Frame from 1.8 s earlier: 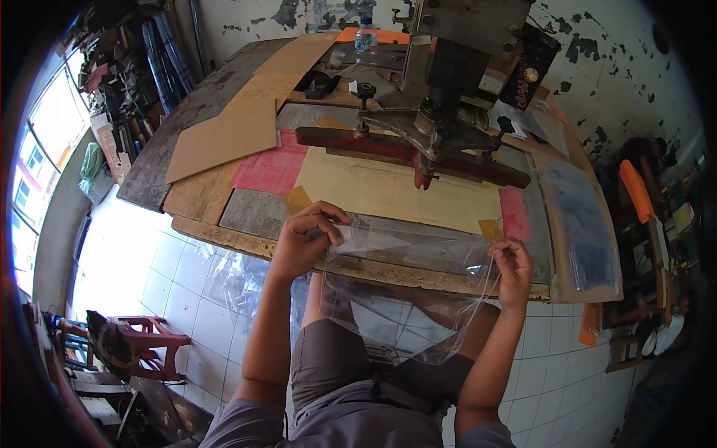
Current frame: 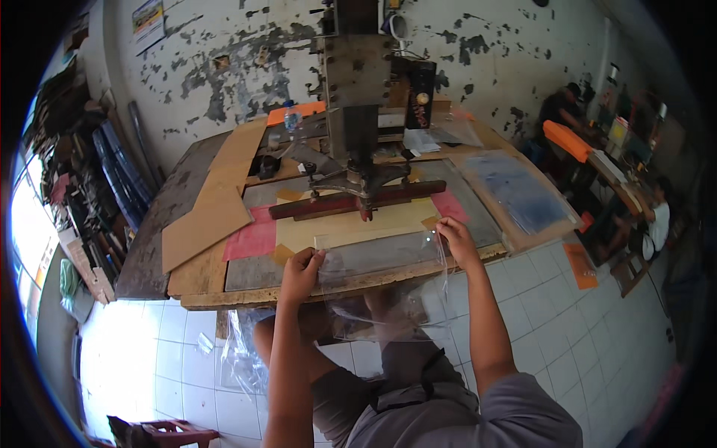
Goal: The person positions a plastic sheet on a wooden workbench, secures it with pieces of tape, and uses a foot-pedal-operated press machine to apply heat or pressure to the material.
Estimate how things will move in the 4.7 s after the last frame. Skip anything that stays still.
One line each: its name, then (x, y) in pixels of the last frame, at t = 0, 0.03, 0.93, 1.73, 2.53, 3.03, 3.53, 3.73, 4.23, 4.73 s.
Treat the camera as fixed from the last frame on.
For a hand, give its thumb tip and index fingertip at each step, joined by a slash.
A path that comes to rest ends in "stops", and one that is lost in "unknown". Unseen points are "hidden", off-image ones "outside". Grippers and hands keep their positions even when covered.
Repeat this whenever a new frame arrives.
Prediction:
clear plastic sheet: (383, 280) (382, 279) (389, 283) (351, 305) (392, 283) (386, 277) (383, 277) (384, 277) (384, 283) (386, 283)
left hand: (324, 252)/(319, 268) (323, 252)/(319, 268) (302, 257)/(298, 273) (230, 266)/(228, 263) (300, 264)/(300, 271) (309, 266)/(308, 267) (315, 264)/(313, 262) (314, 264)/(311, 258) (319, 267)/(316, 270) (321, 267)/(315, 249)
right hand: (441, 225)/(437, 230) (439, 225)/(437, 231) (434, 231)/(429, 235) (428, 240)/(426, 241) (436, 232)/(429, 232) (435, 231)/(431, 229) (436, 242)/(433, 229) (438, 239)/(435, 228) stops

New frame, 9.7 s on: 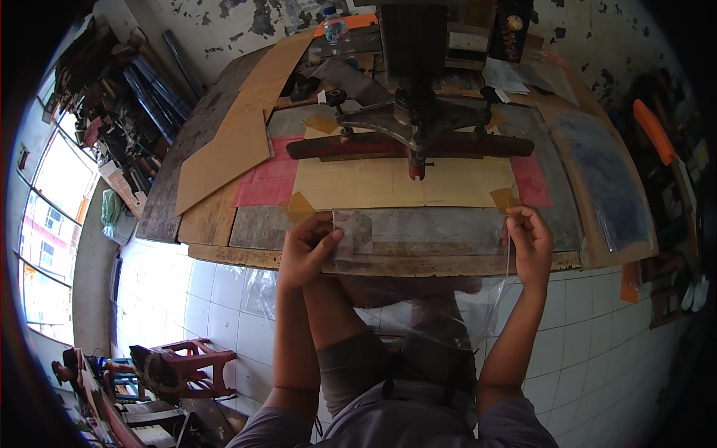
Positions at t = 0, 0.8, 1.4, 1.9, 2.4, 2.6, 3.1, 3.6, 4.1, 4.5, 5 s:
clear plastic sheet: (419, 276) (400, 272) (425, 268) stops
left hand: (338, 232)/(340, 218) (315, 213)/(314, 206) (350, 239)/(343, 215) (347, 234)/(335, 205) (344, 234)/(328, 200) stops

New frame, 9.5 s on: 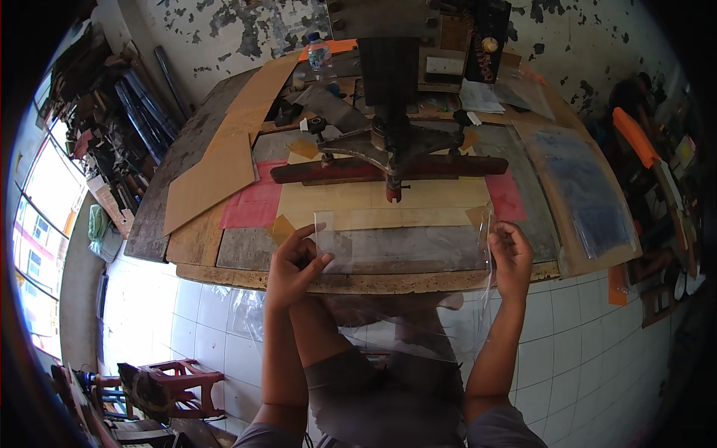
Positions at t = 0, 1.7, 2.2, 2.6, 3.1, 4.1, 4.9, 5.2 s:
left hand: (330, 257)/(320, 229) (330, 258)/(321, 251) (324, 253)/(313, 247) (320, 262)/(308, 253) (317, 263)/(308, 255) (317, 263)/(310, 256) (316, 254)/(308, 247) (316, 253)/(308, 245)
right hand: (492, 235)/(492, 226) (491, 236)/(492, 226) (529, 163)/(530, 156) (520, 120)/(530, 120) (513, 111)/(531, 104) (518, 118)/(525, 105) (499, 115)/(517, 98) (498, 113)/(516, 93)

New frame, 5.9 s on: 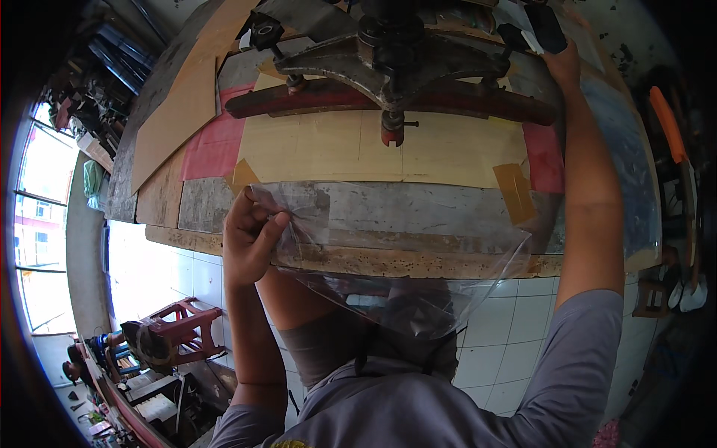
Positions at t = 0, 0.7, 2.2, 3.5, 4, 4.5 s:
black smartphone: (546, 28) (532, 32) (533, 13) stops
left hand: (282, 212)/(271, 203) (281, 213)/(270, 204) (285, 193)/(279, 188) (297, 243)/(307, 230) (306, 245)/(309, 227) (298, 245)/(303, 236)
right hand: (538, 47)/(560, 35) (538, 39)/(562, 39) (534, 215)/(521, 183) (514, 259)/(505, 212) (515, 254)/(514, 241) (515, 256)/(517, 242)

